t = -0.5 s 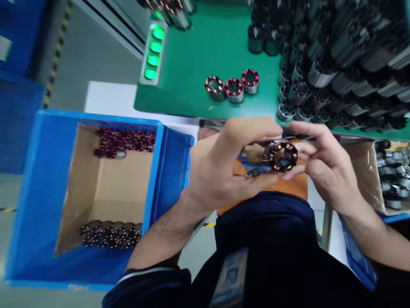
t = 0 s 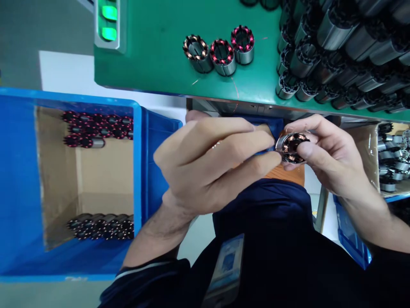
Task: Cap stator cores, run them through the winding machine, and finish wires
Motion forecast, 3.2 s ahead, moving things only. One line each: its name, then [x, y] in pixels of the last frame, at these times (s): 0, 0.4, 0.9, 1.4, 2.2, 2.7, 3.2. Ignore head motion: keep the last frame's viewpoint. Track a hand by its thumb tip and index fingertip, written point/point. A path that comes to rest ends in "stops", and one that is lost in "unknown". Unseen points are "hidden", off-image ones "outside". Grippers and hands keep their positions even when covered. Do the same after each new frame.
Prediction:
stator core with copper windings: [293, 147] [300, 144] [304, 144] [295, 154] [288, 156] [279, 154] [270, 152]
left hand: [274, 158]/[274, 157] [274, 150]/[285, 153] [273, 153]/[271, 149] [285, 147]/[278, 149] [305, 190]/[285, 134] unknown
right hand: [294, 145]/[288, 131] [299, 142]/[296, 126] [303, 147]/[303, 124] [294, 156]/[296, 128] [282, 161]/[286, 124] [323, 130]/[323, 134] [288, 157]/[296, 155]

